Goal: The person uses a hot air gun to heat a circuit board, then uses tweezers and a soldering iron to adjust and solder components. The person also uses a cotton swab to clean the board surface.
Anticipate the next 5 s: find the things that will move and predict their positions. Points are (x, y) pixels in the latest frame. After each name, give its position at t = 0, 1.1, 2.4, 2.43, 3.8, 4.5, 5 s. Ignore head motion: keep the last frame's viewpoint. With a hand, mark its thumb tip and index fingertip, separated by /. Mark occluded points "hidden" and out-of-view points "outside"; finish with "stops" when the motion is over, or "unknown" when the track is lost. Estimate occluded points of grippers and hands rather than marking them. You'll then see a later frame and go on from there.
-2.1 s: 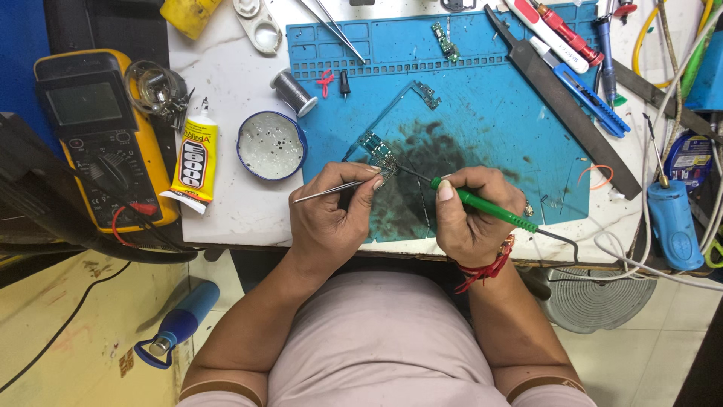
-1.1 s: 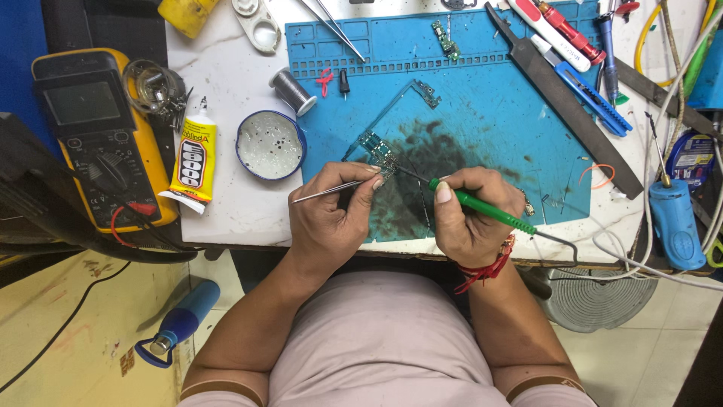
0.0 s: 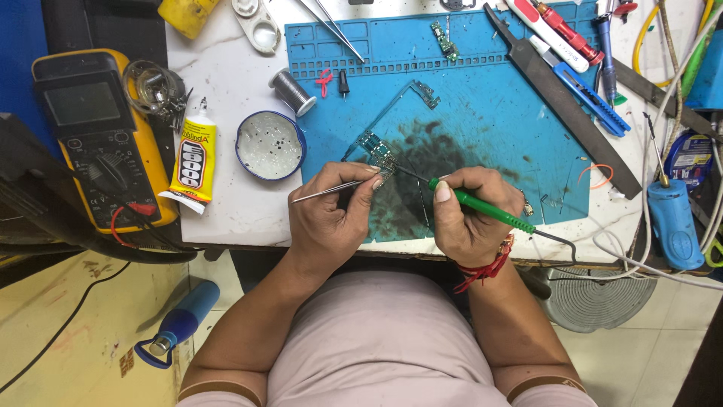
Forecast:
green soldering iron: (473, 202) (474, 203) (475, 202) (475, 202) (466, 221) stops
right hand: (443, 181)/(450, 183) (444, 183)/(450, 184) (445, 180)/(450, 182) (444, 181)/(450, 183) (439, 204)/(453, 202) stops

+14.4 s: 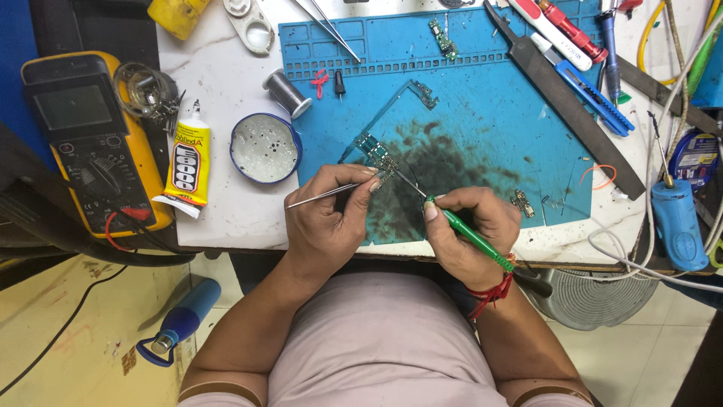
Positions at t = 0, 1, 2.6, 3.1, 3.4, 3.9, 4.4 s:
green soldering iron: (458, 224) (479, 218) hidden hidden hidden hidden hidden
metal tweezers: (333, 191) (329, 190) (323, 184) (439, 82) (495, 82) stops
left hand: (374, 180)/(365, 177) (372, 174)/(362, 170) (364, 167)/(354, 159) (464, 118)/(441, 77) (410, 189)/(397, 141) (381, 182)/(352, 129) (381, 188)/(363, 135)
right hand: (431, 203)/(444, 203) (455, 188)/(468, 186) outside (590, 80)/(602, 65) (582, 108)/(596, 95) (513, 120)/(523, 119) (414, 195)/(422, 184)

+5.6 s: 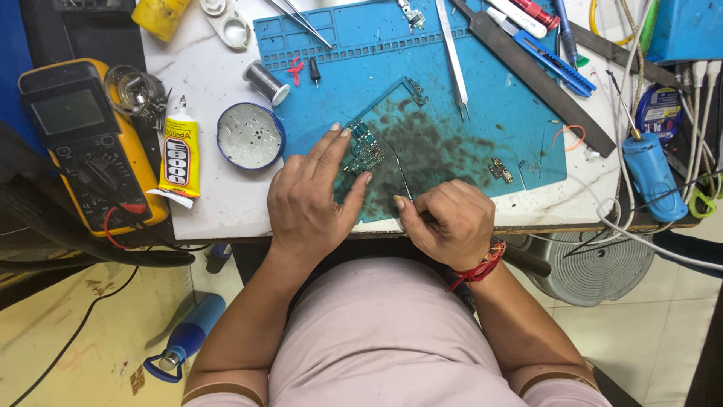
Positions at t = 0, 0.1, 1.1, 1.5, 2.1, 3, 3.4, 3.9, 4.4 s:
white and red toothbrush: (516, 15) (516, 15) (516, 15) hidden hidden (420, 179) (407, 170) (417, 178) (457, 171)
left hand: (366, 178)/(345, 132) (365, 178)/(344, 132) (364, 175)/(346, 133) (363, 175)/(345, 134) (363, 171)/(345, 131) (368, 174)/(363, 139) stops
right hand: (401, 197)/(421, 212) (400, 197)/(420, 212) (421, 130)/(441, 111) (484, 24)/(497, 15) (473, 6)/outside (424, 200)/(400, 163) (422, 200)/(400, 157) (422, 198)/(397, 158) (455, 182)/(440, 160)

